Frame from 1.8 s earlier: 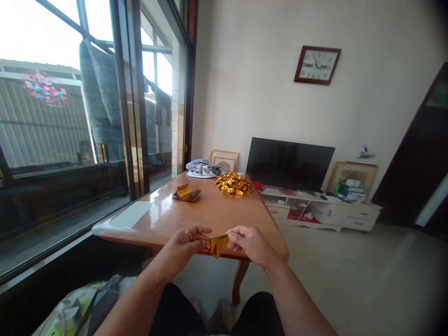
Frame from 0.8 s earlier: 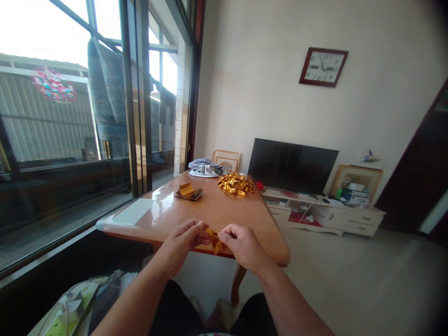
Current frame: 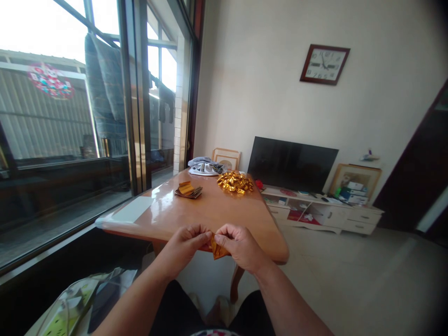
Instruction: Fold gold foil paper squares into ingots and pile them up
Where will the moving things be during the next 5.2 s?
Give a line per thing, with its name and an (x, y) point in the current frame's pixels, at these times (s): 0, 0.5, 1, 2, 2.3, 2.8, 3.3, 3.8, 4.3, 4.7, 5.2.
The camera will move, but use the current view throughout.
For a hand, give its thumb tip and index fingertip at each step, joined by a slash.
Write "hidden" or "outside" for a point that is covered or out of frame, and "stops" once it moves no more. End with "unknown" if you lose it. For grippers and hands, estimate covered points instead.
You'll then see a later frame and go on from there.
gold foil paper piece: (217, 247) (218, 242) (214, 236) (212, 233) (210, 233) (212, 238) (212, 244) (212, 243) (214, 243) (216, 243) (212, 230)
left hand: (215, 234)/(213, 243) (210, 229)/(208, 231) (212, 229)/(212, 227) (211, 227)/(209, 231) (210, 227)/(207, 234) (211, 226)/(209, 234) (214, 230)/(211, 232) (212, 227)/(210, 235) (212, 225)/(212, 234) (217, 224)/(212, 234) (204, 217)/(203, 226)
right hand: (215, 237)/(217, 242) (220, 233)/(220, 238) (218, 230)/(216, 235) (217, 234)/(215, 237) (215, 234)/(213, 237) (216, 230)/(215, 236) (216, 233)/(214, 237) (215, 234)/(215, 238) (216, 233)/(216, 238) (218, 229)/(217, 237) (223, 226)/(221, 234)

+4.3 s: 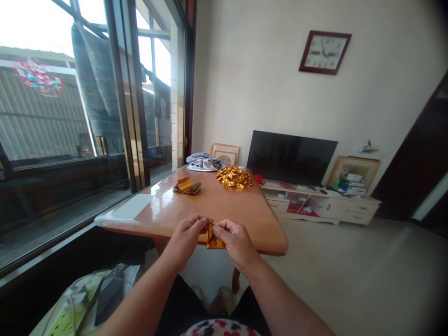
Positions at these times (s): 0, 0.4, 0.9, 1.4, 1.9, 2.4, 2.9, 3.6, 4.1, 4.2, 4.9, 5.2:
gold foil paper piece: (214, 237) (215, 237) (210, 225) (213, 230) (216, 238) (213, 230) (215, 228) (215, 224) (216, 220) stops
left hand: (210, 220)/(211, 228) (215, 219)/(211, 229) (202, 212)/(202, 221) (213, 220)/(213, 229) (218, 230)/(217, 235) (213, 223)/(212, 229) (212, 224)/(213, 229) (214, 225)/(215, 223) (217, 225)/(218, 220) (217, 224)/(219, 220) (221, 226)/(222, 222) (222, 227)/(222, 221)
right hand: (215, 227)/(215, 233) (216, 224)/(216, 231) (221, 221)/(220, 228) (223, 222)/(220, 225) (227, 228)/(227, 236) (230, 221)/(229, 224) (221, 226)/(218, 226) (225, 228)/(221, 226) (225, 224)/(220, 219) (225, 223)/(220, 218) (226, 223)/(221, 223) (226, 223)/(220, 223)

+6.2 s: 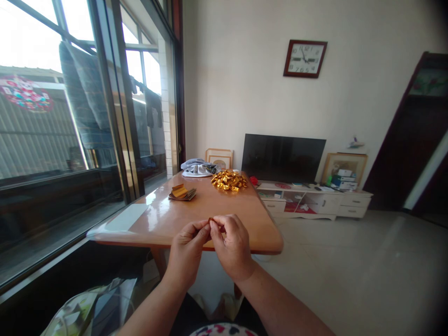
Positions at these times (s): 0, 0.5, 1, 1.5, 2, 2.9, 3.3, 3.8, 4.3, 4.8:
gold foil paper piece: (211, 221) (211, 222) (210, 221) (210, 220) (211, 221) (211, 223) (213, 227) (213, 237) stops
left hand: (212, 228)/(213, 223) (212, 227)/(213, 223) (212, 227)/(214, 223) (212, 227)/(214, 223) (213, 228)/(214, 224) (212, 229)/(212, 225) (212, 229)/(215, 227) (215, 229)/(216, 236) (214, 235)/(215, 240) (209, 239)/(206, 244)
right hand: (216, 225)/(213, 221) (216, 225)/(213, 223) (216, 225)/(213, 223) (216, 225)/(213, 223) (216, 225)/(214, 225) (216, 223)/(214, 227) (216, 222)/(215, 224) (220, 221)/(217, 229) (222, 220)/(221, 225) (226, 222)/(225, 227)

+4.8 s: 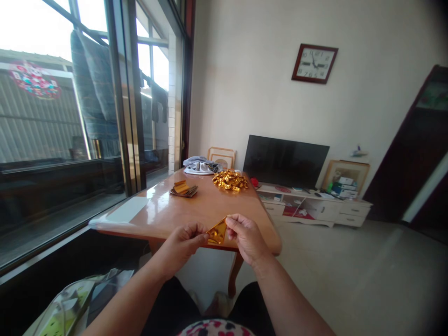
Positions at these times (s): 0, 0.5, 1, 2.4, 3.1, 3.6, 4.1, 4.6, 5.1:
gold foil paper piece: (217, 233) (217, 232) (212, 235) (212, 231) (208, 228) (207, 226) (210, 220) (211, 222) (210, 224)
left hand: (211, 236)/(207, 240) (206, 235)/(207, 243) (202, 238)/(203, 240) (203, 234)/(204, 232) (204, 231)/(200, 224) (199, 227)/(199, 223) (203, 226)/(201, 216) (205, 227)/(203, 218) (206, 229)/(206, 221)
right hand: (228, 221)/(227, 225) (228, 219)/(227, 224) (225, 227)/(224, 225) (224, 233)/(223, 229) (218, 233)/(218, 231) (217, 232)/(217, 231) (222, 228)/(220, 223) (222, 227)/(218, 218) (220, 230)/(215, 221)

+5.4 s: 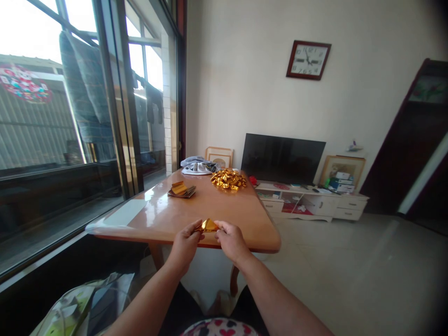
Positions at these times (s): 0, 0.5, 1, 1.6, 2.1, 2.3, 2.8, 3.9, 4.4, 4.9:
gold foil paper piece: (209, 226) (208, 227) (208, 229) (209, 232) (208, 229) (208, 228) (208, 228) (206, 229) (211, 218) (216, 208)
left hand: (205, 231)/(205, 221) (205, 235)/(209, 223) (205, 235)/(208, 224) (204, 237)/(209, 226) (203, 234)/(204, 225) (203, 234)/(204, 225) (202, 232)/(199, 232) (202, 234)/(200, 233) (205, 220)/(205, 222) (210, 209)/(209, 211)
right hand: (218, 231)/(211, 223) (219, 233)/(211, 224) (219, 234)/(208, 226) (218, 237)/(208, 227) (217, 233)/(210, 228) (217, 234)/(209, 228) (218, 233)/(215, 232) (217, 232)/(211, 233) (221, 217)/(218, 219) (223, 205)/(220, 204)

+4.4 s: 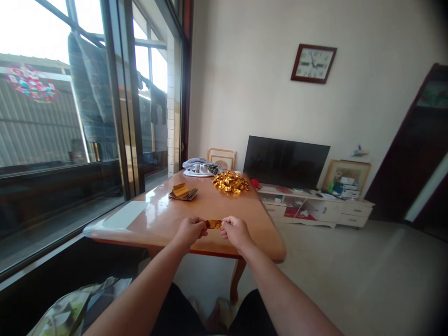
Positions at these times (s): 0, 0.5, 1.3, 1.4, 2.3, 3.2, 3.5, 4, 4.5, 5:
gold foil paper piece: (214, 224) (218, 212) (221, 196) (220, 197) (221, 199) (223, 201) (223, 202) (222, 201) (218, 200) (216, 203)
left hand: (206, 226)/(207, 228) (212, 213)/(211, 216) (217, 198)/(216, 202) (217, 198)/(217, 202) (216, 197)/(218, 200) (217, 200)/(219, 203) (217, 200)/(219, 202) (217, 199)/(218, 200) (215, 196)/(213, 200) (214, 198)/(213, 202)
right hand: (223, 223)/(220, 225) (225, 210)/(223, 208) (220, 199)/(219, 196) (221, 200)/(219, 198) (227, 198)/(227, 201) (229, 202)/(228, 202) (229, 203)/(228, 201) (228, 203)/(228, 199) (226, 204)/(222, 203) (224, 205)/(220, 204)

